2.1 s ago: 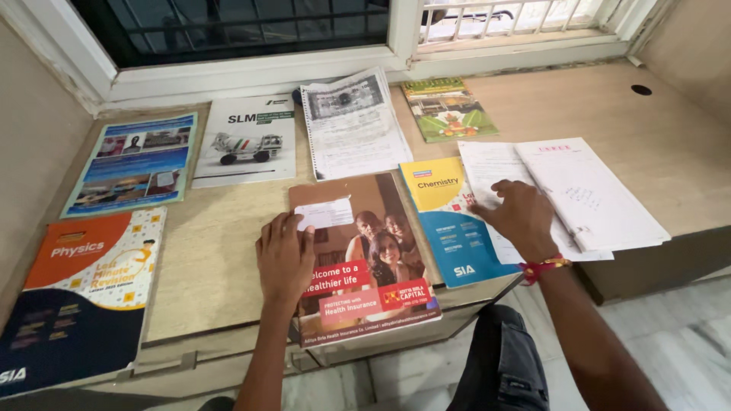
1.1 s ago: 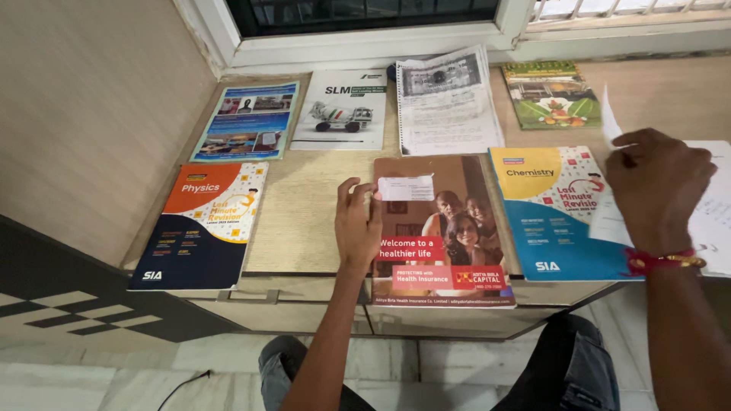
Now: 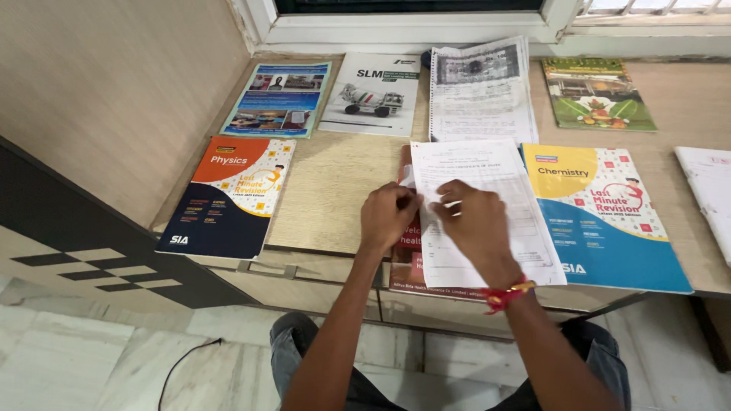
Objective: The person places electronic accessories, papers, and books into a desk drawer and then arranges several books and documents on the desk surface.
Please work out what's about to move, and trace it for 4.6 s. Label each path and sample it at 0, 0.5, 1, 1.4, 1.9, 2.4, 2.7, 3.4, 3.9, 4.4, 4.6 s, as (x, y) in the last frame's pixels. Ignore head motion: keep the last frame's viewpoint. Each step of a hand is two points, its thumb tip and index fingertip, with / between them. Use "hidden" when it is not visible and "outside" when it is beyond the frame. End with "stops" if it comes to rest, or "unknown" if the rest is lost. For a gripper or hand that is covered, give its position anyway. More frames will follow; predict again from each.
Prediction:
white printed certificate sheet: (482, 211) (460, 216) (460, 219) (460, 220) (459, 219) (458, 220) (460, 222) (459, 228) stops
Rs. 100 stamp paper document with punched edge: (482, 91) (482, 91) (482, 91) (482, 91) (482, 91) (482, 91) (482, 91) (482, 91) (485, 91) (495, 86) (501, 83)
left hand: (420, 197)/(412, 203) (404, 198)/(399, 200) (400, 203)/(402, 185) (403, 196)/(401, 179) (402, 200)/(404, 183) (397, 182)/(404, 165) (426, 142)/(431, 134) (441, 99)/(432, 103) (445, 79)/(432, 81) (446, 80)/(443, 81) (452, 84)/(451, 79)
right hand: (435, 206)/(440, 196) (492, 228)/(503, 208) (494, 233)/(504, 213) (492, 222)/(505, 198) (493, 222)/(503, 201) (502, 198)/(514, 184) (517, 160)/(525, 167) stops

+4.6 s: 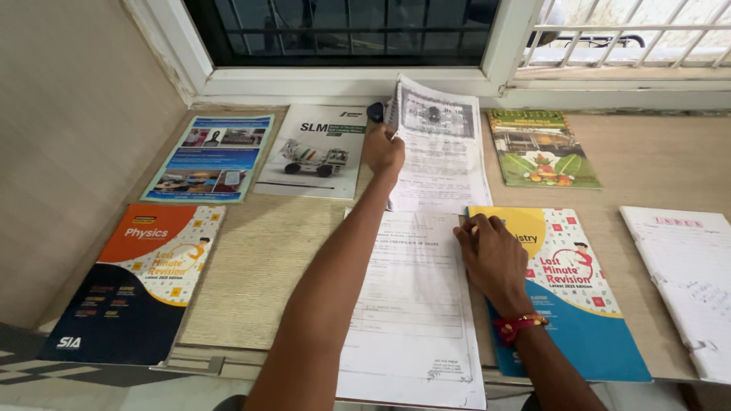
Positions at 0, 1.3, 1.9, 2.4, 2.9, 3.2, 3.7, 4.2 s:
Rs. 100 stamp paper document with punched edge: (441, 146) (477, 92) (439, 197) (424, 235) (405, 288) (409, 301) (408, 296) (412, 294)
left hand: (397, 141)/(395, 135) (437, 75)/(437, 47) (387, 172)/(385, 144) (356, 212)/(354, 188) (330, 266)/(333, 241) (339, 282)/(338, 258) (340, 284)/(343, 256) (351, 293)/(340, 275)
right hand: (458, 230)/(469, 230) (538, 201)/(504, 195) (501, 204)/(493, 196) (496, 230)/(485, 214) (476, 283)/(487, 248) (471, 299)/(479, 269) (464, 301)/(474, 275) (464, 303)/(472, 280)

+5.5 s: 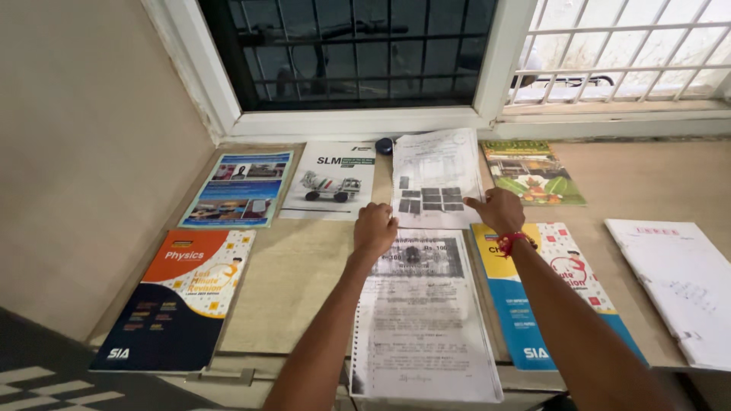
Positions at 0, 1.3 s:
paper bundle with dark rectangular stamps: (437, 179) (433, 138)
left hand: (396, 219)/(390, 213) (381, 177)/(381, 179)
right hand: (465, 202)/(486, 203) (490, 165)/(496, 165)

